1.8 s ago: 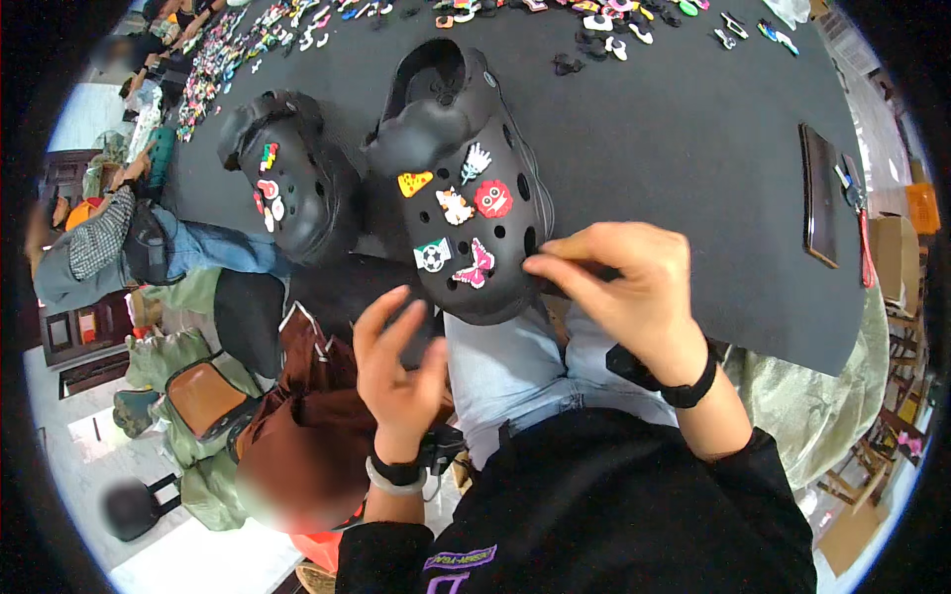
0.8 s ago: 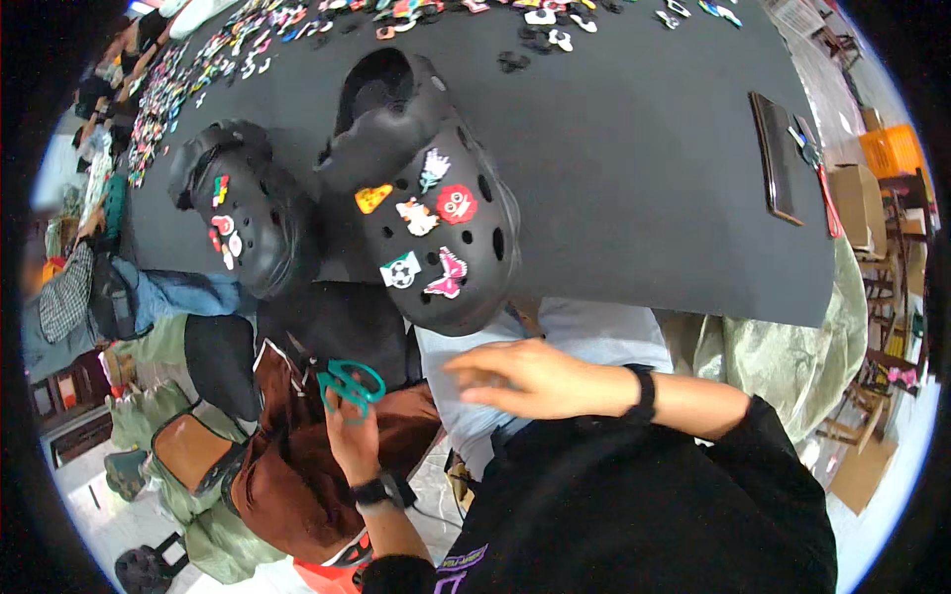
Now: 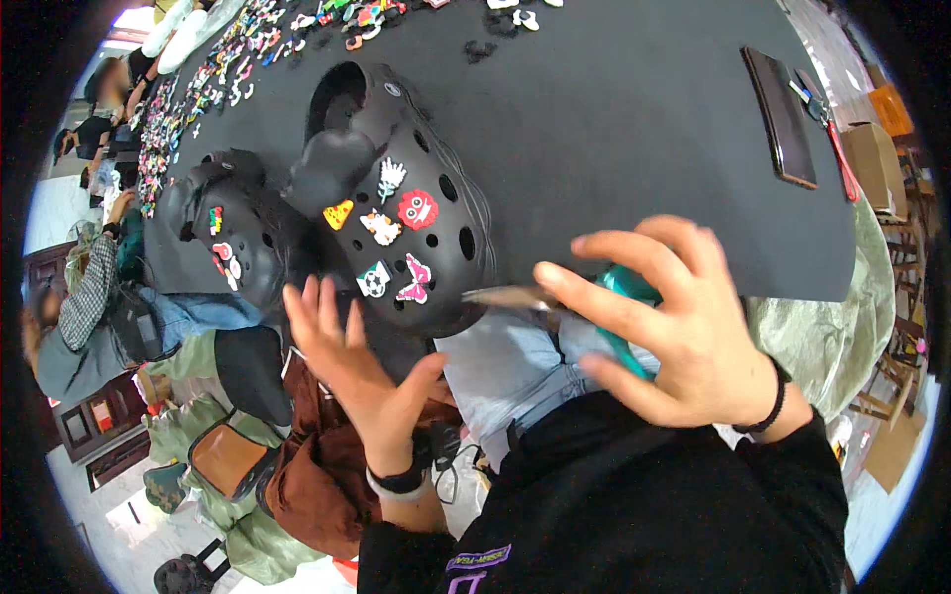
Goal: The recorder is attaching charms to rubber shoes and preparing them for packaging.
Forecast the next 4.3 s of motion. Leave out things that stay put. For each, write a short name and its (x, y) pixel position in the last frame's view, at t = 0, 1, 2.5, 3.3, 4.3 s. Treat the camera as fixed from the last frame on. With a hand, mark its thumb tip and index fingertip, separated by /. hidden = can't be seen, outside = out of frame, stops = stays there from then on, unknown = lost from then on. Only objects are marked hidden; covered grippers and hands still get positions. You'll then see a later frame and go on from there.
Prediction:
black clog with butterfly and pizza charms: (389, 205) (388, 205) (386, 197) (388, 188) (284, 166)
teal-handled scissors: (594, 307) (591, 200) (384, 390) (376, 369) (376, 372)
left hand: (445, 351)/(286, 292) (492, 294)/(328, 232) (364, 392)/(374, 385) (368, 362)/(346, 362) (244, 173)/(236, 151)
right hand: (613, 359)/(558, 274) (513, 285)/(436, 250) (475, 442)/(406, 405) (504, 326)/(448, 282) (637, 245)/(644, 166)

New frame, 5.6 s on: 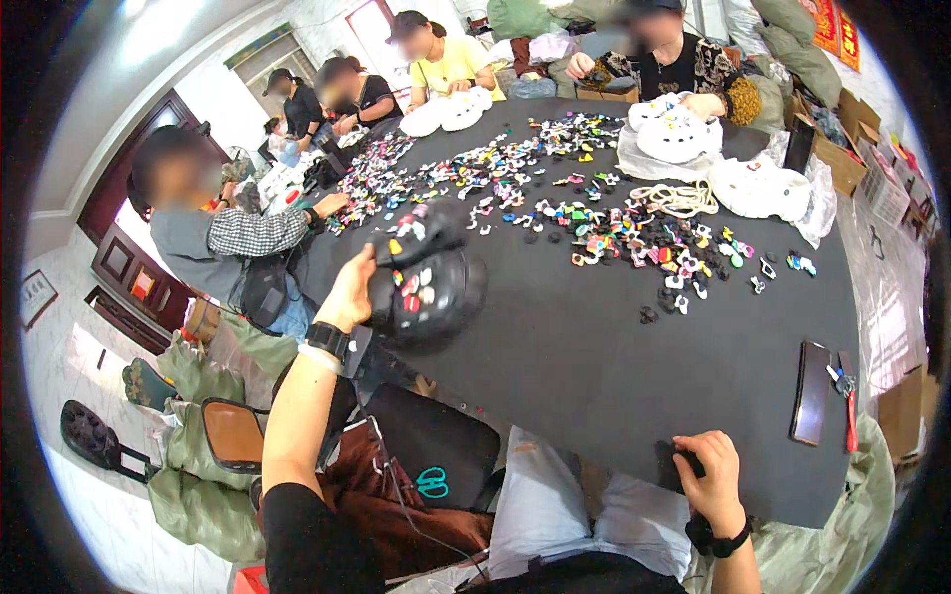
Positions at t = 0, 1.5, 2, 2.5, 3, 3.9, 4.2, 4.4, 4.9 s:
large green woven sack: (832, 535) (815, 547) (797, 559) (795, 549) (794, 565) (803, 557) (795, 559) (799, 561) (828, 545)
left hand: (377, 243)/(404, 256) (563, 384)/(553, 355) unknown
right hand: (680, 458)/(681, 442) (793, 522)/(820, 511) (675, 560)/(698, 539) (665, 518)/(683, 491) outside (740, 580)/(756, 568) outside outside (751, 545)/(759, 549)

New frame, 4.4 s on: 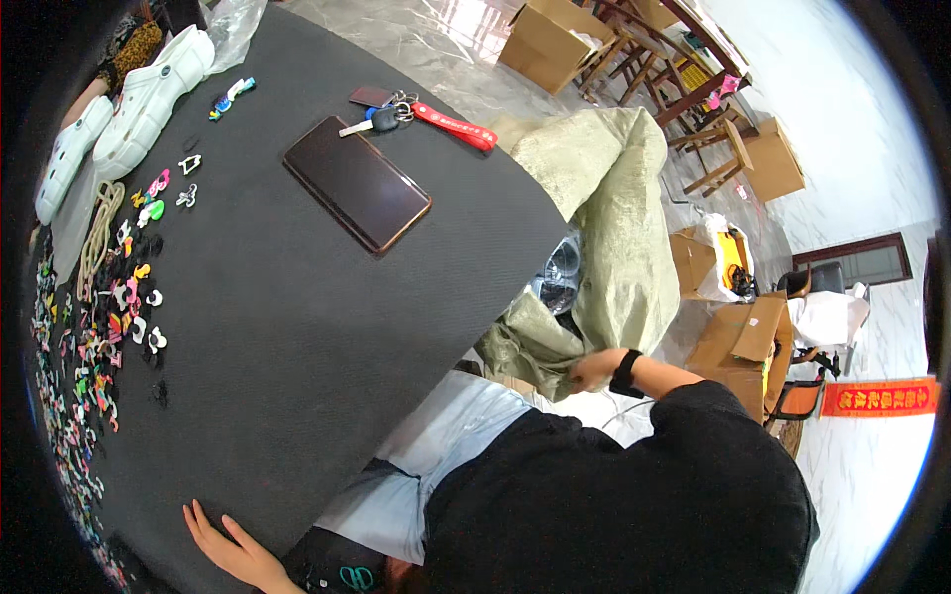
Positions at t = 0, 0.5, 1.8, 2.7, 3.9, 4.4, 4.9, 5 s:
large green woven sack: (594, 245) (596, 204) stops
clear plastic shoe bag: (559, 273) (568, 252) (772, 251) (787, 295) outside (196, 556) (192, 534) (197, 535)
pair of light blue clogs: (559, 276) (570, 253) (771, 237) (790, 292) outside (183, 571) (179, 553) (180, 552)
left hand: (217, 514)/(190, 500) (220, 518)/(195, 505) (228, 511)/(199, 498) (228, 517)/(197, 507) outside/(200, 592) outside (314, 592)/outside outside
right hand: (572, 391)/(575, 382) (532, 273)/(544, 262) (873, 196)/(888, 164) (847, 271)/(858, 249) unknown

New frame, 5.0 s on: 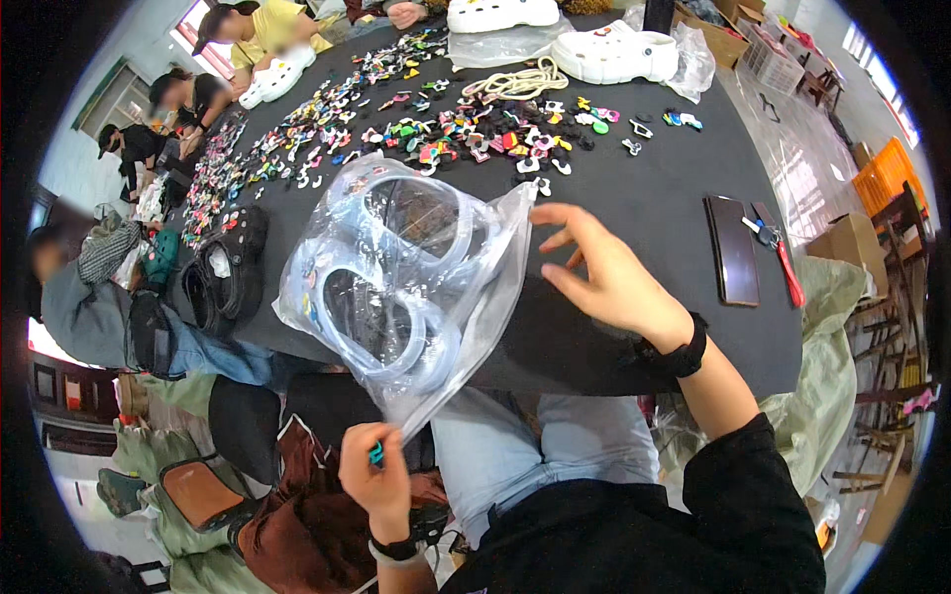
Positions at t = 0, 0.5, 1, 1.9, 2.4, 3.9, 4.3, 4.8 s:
clear plastic shoe bag: (404, 290) (406, 285) (406, 284) (390, 275) (432, 300) (421, 212) (408, 191) (376, 273)
pair of light blue clogs: (389, 276) (395, 278) (391, 273) (371, 269) (409, 318) (458, 275) (470, 317) (472, 332)
left hand: (390, 430)/(386, 430) (369, 436)/(371, 436) (394, 436)/(384, 436) (398, 393)/(394, 381) (347, 353)/(374, 340) (398, 187)/(399, 149) (516, 230)/(516, 220) (350, 200)/(342, 166)
right hand: (550, 275)/(536, 212) (520, 250)/(518, 227) (538, 245)/(541, 242) (450, 361)/(403, 322) (510, 398)/(477, 383) (426, 347)/(436, 326) (439, 380)/(448, 364) (521, 374)/(505, 365)

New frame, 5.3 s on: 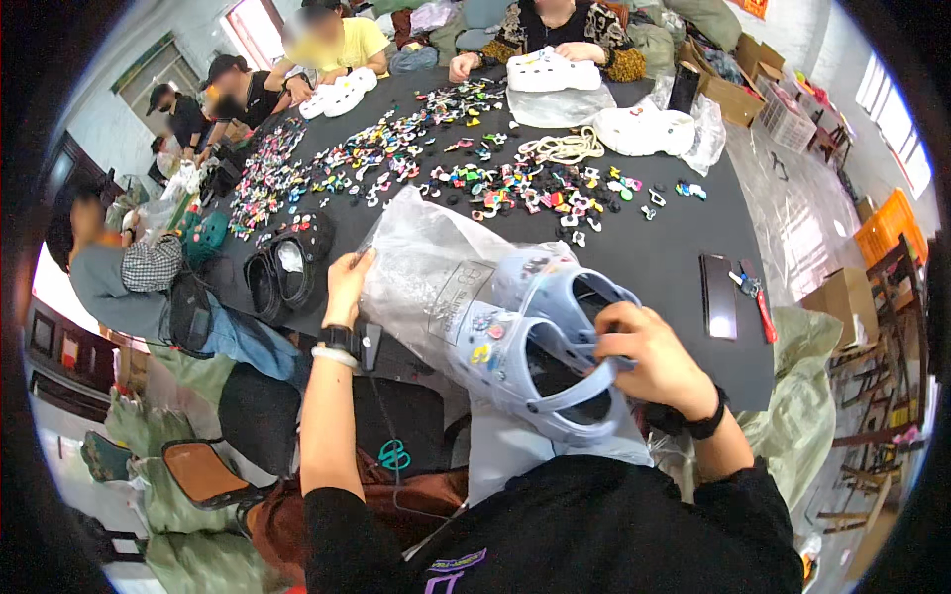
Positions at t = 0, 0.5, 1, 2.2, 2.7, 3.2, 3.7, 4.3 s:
clear plastic shoe bag: (438, 290) (424, 291) (355, 428) (483, 355) (490, 347) (470, 343) (492, 332) (490, 357)
pair of light blue clogs: (547, 345) (677, 315) (486, 273) (508, 224) stops
left hand: (373, 255)/(373, 262) (318, 313)/(320, 300) (303, 495)/(292, 480) (390, 404)/(380, 373) (377, 403)/(376, 392) (376, 399)/(390, 395) (395, 402)/(391, 386) (371, 412)/(370, 391)
right hand: (606, 372)/(603, 360) (720, 325)/(745, 322) (506, 296)/(505, 287) (594, 338)/(580, 313) (630, 316)/(622, 283) (577, 397)/(582, 378) (709, 344)/(716, 324) (565, 350)/(562, 326)

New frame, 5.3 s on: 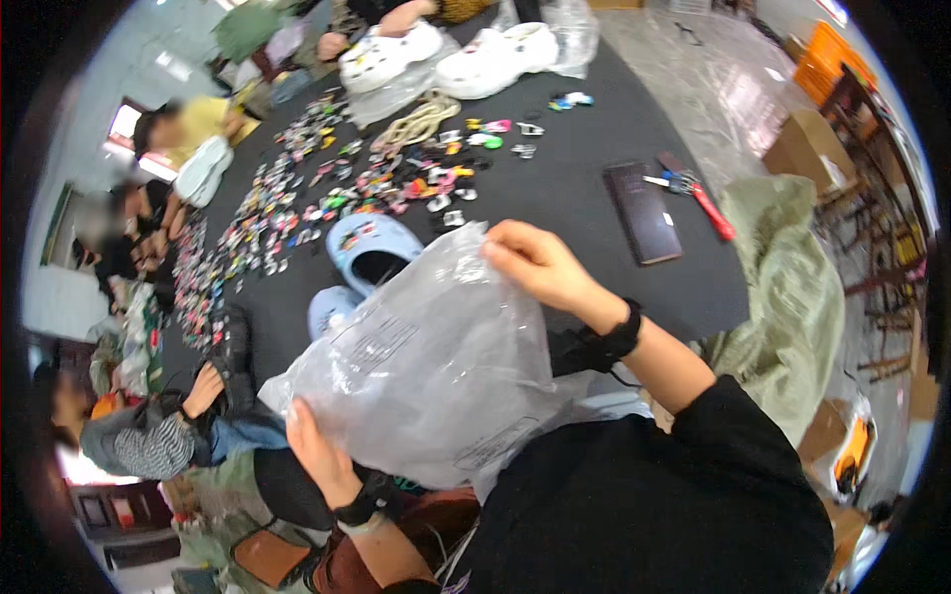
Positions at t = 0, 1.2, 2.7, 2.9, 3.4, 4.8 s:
clear plastic shoe bag: (431, 364) (406, 362) (457, 454) (431, 448) (402, 431) (445, 439)
left hand: (300, 409)/(309, 395) (362, 443)/(365, 428) (458, 507)/(450, 441) (426, 482)/(421, 449) unknown
right hand: (487, 255)/(486, 252) (506, 317)/(489, 295) (479, 508)/(458, 503) (463, 481)/(428, 465) (460, 487)/(422, 377) (428, 445)/(400, 390)

